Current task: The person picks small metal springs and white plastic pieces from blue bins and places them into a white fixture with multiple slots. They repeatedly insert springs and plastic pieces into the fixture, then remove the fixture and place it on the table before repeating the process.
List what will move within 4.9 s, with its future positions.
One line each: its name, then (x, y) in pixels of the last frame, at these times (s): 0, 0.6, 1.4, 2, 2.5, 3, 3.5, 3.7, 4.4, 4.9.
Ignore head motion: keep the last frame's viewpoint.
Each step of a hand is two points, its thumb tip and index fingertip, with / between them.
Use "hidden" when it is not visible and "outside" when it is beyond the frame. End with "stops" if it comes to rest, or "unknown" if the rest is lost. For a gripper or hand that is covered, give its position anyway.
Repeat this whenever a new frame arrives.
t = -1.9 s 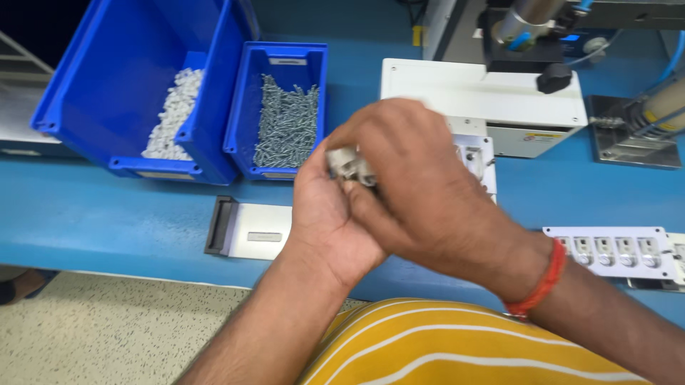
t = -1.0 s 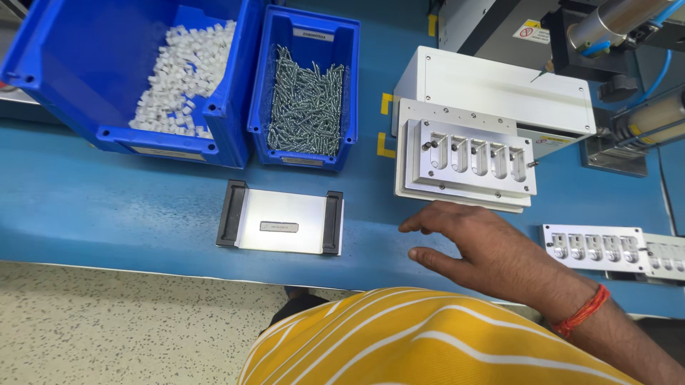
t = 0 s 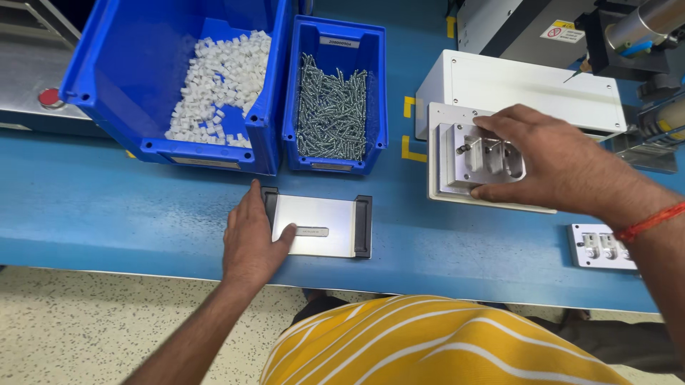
five-slot metal fixture plate, empty: (501, 159) (478, 154) (467, 142) (470, 148) (476, 152) (512, 177) (661, 182) (650, 195) (657, 196) (657, 196)
five-slot metal fixture plate with white inserts: (610, 247) (610, 247) (610, 247) (610, 247) (610, 247) (610, 247) (610, 247) (610, 247) (612, 245) (641, 196)
left hand: (294, 229)/(250, 181) (272, 224)/(233, 176) (334, 268)/(284, 225) (341, 265)/(298, 218) (347, 257)/(308, 206) (350, 263)/(308, 214) (353, 269)/(313, 218) (360, 258)/(323, 205) (384, 248)/(340, 193) (414, 231)/(386, 152)
right hand: (475, 199)/(485, 123) (453, 186)/(457, 116) (447, 184)/(448, 107) (466, 184)/(470, 117) (463, 188)/(465, 117) (501, 226)/(504, 143) (597, 256)/(607, 194) (595, 245)/(602, 186) (577, 278)/(566, 219) (587, 242)/(596, 169)

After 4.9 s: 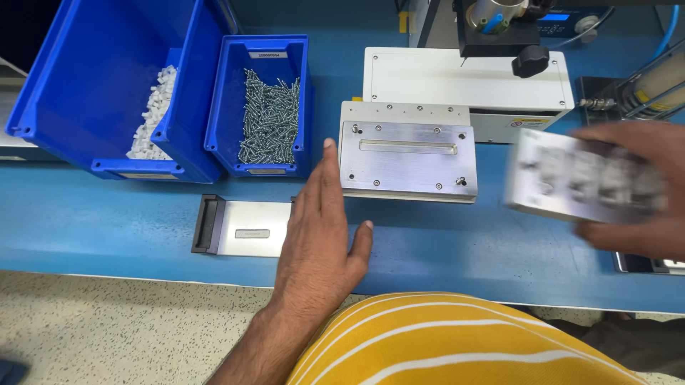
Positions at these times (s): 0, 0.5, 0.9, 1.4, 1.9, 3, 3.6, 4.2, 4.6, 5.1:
five-slot metal fixture plate with white inserts: (586, 179) (406, 147) (411, 151) stops
left hand: (363, 229)/(323, 153) (374, 237)/(346, 151) (377, 247)/(362, 161) (380, 244)/(354, 160) (350, 266)/(297, 217) (299, 149)/(284, 114) (276, 108)/(270, 103) (245, 103)/(264, 99) (251, 98)/(267, 94) (242, 94)/(253, 94)
right hand: (574, 234)/(581, 153) (416, 187)/(410, 110) (417, 194)/(411, 114) (547, 25)/(549, 2) unknown

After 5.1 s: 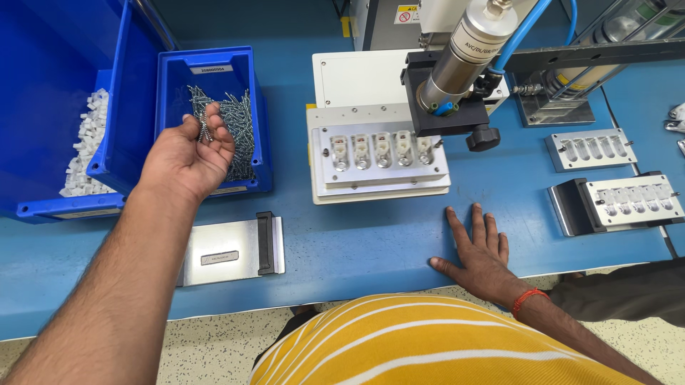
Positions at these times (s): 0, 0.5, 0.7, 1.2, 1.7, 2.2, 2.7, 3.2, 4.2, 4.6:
bunch of small metal springs: (203, 126) (199, 123) (196, 121) (189, 110) (244, 152) (336, 147) (334, 155) (352, 175) (364, 175) (366, 177)
small metal spring: hidden hidden hidden hidden hidden (340, 174) (437, 139) (501, 116) (512, 107) (509, 112)
left hand: (190, 114)/(202, 112) (189, 99)/(206, 100) (189, 99)/(201, 98) (179, 72)/(190, 68) (232, 125)/(255, 113) (312, 117)/(349, 107) (327, 133)/(349, 129) (343, 159)/(367, 150) (359, 157)/(389, 144) (361, 166)/(376, 150)
right hand: (426, 261)/(441, 207) (425, 261)/(441, 207) (425, 260)/(440, 206) (424, 260)/(440, 206) (424, 223)/(421, 202) (349, 191)/(347, 146) (503, 119)/(501, 105) (515, 118)/(517, 110) (532, 105)/(531, 103) (526, 115)/(527, 109)

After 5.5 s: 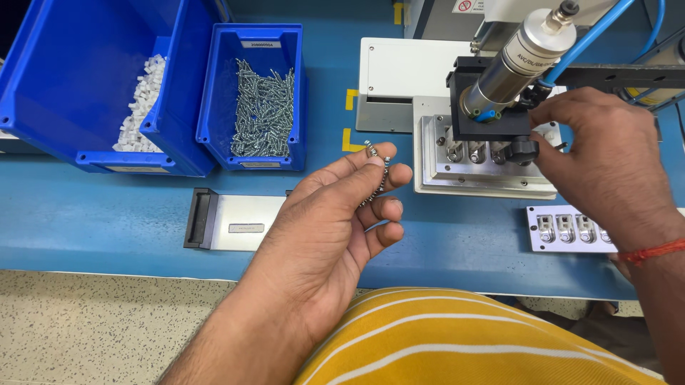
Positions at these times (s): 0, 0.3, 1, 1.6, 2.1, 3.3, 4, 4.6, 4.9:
bunch of small metal springs: (378, 174) (381, 172) (374, 175) (360, 175) (351, 154) (360, 150) (377, 146) (362, 145) (377, 164)
small metal spring: hidden hidden hidden (522, 114) (471, 135) (465, 135) hidden hidden hidden
small metal spring: hidden hidden hidden hidden hidden hidden (387, 166) (431, 131) (430, 133)
left hand: (375, 161)/(393, 155) (376, 164)/(395, 160) (370, 164)/(388, 157) (357, 162)/(376, 157) (352, 153)/(367, 155) (357, 143)/(372, 142) (377, 146)/(382, 137) (361, 136)/(373, 137) (381, 163)/(400, 161)
right hand: (536, 143)/(539, 125) (536, 142)/(541, 116) (575, 115)/(571, 120) (554, 114)/(548, 118) (486, 138)/(495, 131) (480, 134)/(491, 130) (398, 166)/(396, 145) (444, 135)/(448, 122) (440, 138)/(450, 127)

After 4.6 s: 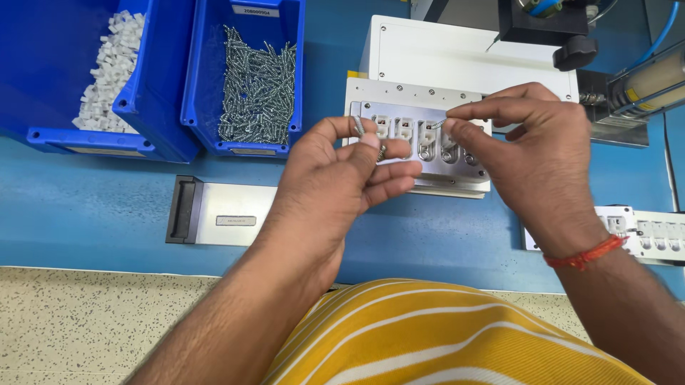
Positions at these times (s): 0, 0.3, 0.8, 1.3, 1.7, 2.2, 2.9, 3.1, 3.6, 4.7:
bunch of small metal springs: (369, 139) (381, 159) (424, 176) (419, 172) (382, 170) (377, 159) (425, 169) (427, 167) (386, 148) (368, 168)
small metal spring: (437, 125) (433, 126) (449, 115) (467, 102) (489, 103) (453, 134) hidden hidden hidden hidden
small metal spring: hidden hidden hidden hidden hidden hidden (430, 150) (438, 146) (429, 132) hidden
left hand: (371, 131)/(381, 131) (387, 159)/(404, 157) (428, 181)/(435, 158) (424, 172)/(440, 164) (383, 165)/(403, 166) (376, 159)/(398, 148) (425, 163)/(447, 164) (426, 147)/(452, 146) (386, 144)/(401, 148) (370, 176)/(384, 145)
right hand: (450, 130)/(455, 117) (444, 132)/(455, 122) (443, 129)/(459, 123) (490, 106)/(483, 113) (508, 112)/(512, 107) (470, 136)/(477, 126) (443, 159)/(440, 133) (459, 147)/(458, 126) (440, 133)/(448, 119) (428, 124)/(435, 112)

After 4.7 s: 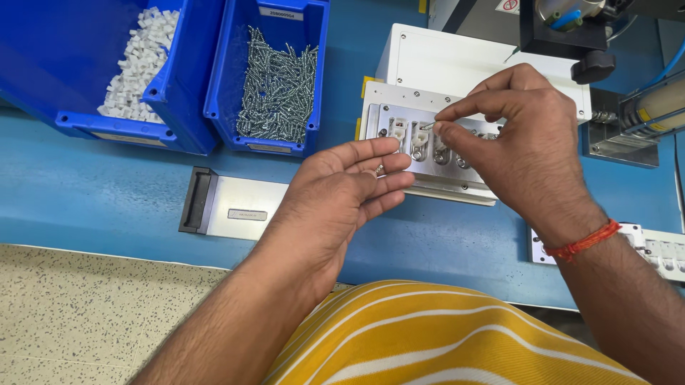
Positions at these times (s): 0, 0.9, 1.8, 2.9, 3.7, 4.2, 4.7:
bunch of small metal springs: (380, 170) (352, 153) (410, 169) (342, 136) (331, 159) stops
small metal spring: hidden hidden hidden (554, 86) (544, 65) (535, 68) hidden
left hand: (382, 177)/(396, 148) (356, 160)/(370, 146) (418, 172)/(417, 126) (335, 138)/(352, 125) (322, 158)/(340, 147) (322, 159)/(341, 150) (320, 162)/(338, 153)
right hand: (440, 132)/(448, 120) (446, 133)/(457, 119) (430, 166)/(432, 156) (565, 98)/(568, 96) (552, 73)/(554, 77) (532, 80)/(538, 85) (532, 92)/(534, 93)

